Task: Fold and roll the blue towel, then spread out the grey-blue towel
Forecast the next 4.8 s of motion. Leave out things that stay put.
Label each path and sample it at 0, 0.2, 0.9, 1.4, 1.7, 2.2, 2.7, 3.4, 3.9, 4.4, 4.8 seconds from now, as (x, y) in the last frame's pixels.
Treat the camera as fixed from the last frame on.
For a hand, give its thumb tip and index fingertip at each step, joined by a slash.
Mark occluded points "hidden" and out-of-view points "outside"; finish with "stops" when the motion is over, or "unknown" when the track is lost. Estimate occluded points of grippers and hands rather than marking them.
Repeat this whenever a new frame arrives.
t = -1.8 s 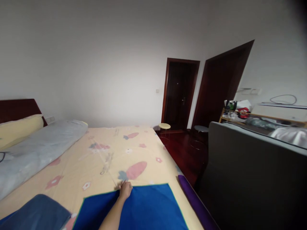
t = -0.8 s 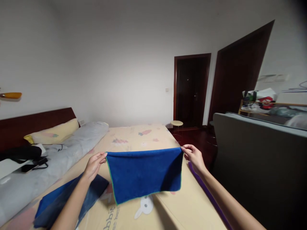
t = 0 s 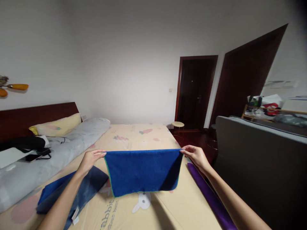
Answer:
blue towel with green trim: (143, 171) (144, 170) (144, 168) (146, 151) (145, 173) (148, 201) (147, 203) (149, 204) stops
left hand: (106, 154)/(106, 152) (105, 153)/(106, 153) (113, 151)/(109, 156) (119, 141)/(119, 143) (119, 182)/(116, 185) outside (127, 228)/outside (114, 220)/(119, 228) (143, 229)/(148, 222) outside/(118, 227) outside/(149, 225)
right hand: (180, 150)/(182, 151) (179, 149)/(182, 152) (174, 148)/(177, 150) (172, 139)/(173, 140) (178, 177)/(178, 180) (190, 227)/(190, 229) (172, 214)/(173, 218) (187, 222)/(183, 225) outside/(144, 226) outside/(179, 226) outside/(147, 228)

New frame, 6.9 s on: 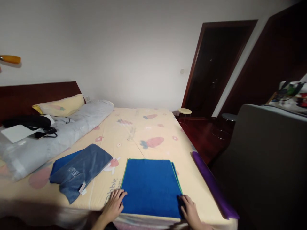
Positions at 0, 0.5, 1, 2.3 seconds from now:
blue towel with green trim: (151, 185) (152, 186) (150, 186) (150, 179)
left hand: (120, 203)/(128, 194) (144, 187)/(146, 179) (124, 183)/(129, 176) (129, 172)/(131, 162)
right hand: (182, 207)/(178, 197) (153, 189)/(147, 180) (173, 187)/(169, 179) (168, 170)/(166, 164)

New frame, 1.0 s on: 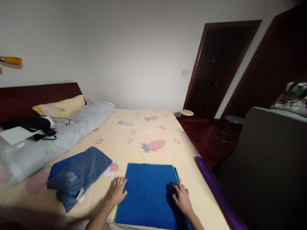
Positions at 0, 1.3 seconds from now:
blue towel with green trim: (151, 193) (151, 185)
left hand: (124, 190)/(129, 181) (129, 178)/(132, 166)
right hand: (175, 194)/(171, 186) (170, 176)/(168, 169)

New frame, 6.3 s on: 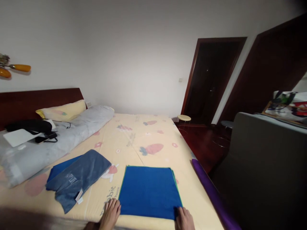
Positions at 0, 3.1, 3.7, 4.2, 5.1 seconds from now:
left hand: (118, 205)/(121, 204) (125, 206)/(124, 196) (138, 209)/(140, 200) (126, 207)/(128, 198) (118, 207)/(121, 201)

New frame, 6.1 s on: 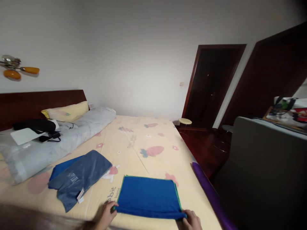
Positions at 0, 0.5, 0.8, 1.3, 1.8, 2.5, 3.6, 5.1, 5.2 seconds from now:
left hand: (114, 211)/(118, 208) (132, 204)/(135, 197) (137, 207)/(138, 199) (123, 204)/(127, 203) (116, 211)/(126, 201) (117, 201)/(120, 195) (144, 204)/(145, 196) (125, 196)/(129, 187) (136, 202)/(142, 189)
right hand: (181, 217)/(181, 216) (166, 208)/(163, 204) (155, 207)/(153, 200) (175, 208)/(175, 209) (177, 216)/(173, 206) (179, 205)/(178, 199) (156, 204)/(152, 200) (173, 203)/(170, 192) (160, 206)/(156, 192)

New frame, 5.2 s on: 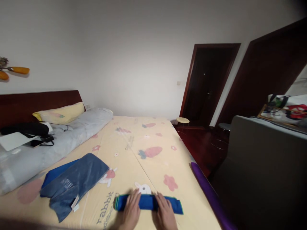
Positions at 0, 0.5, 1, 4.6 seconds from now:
blue towel with green trim: (148, 203) (149, 202) (149, 202) (200, 196)
left hand: (135, 206)/(141, 193) (127, 213)/(130, 198) (130, 208)/(132, 193) unknown
right hand: (159, 209)/(155, 195) (170, 215)/(167, 200) (169, 214)/(165, 198) unknown

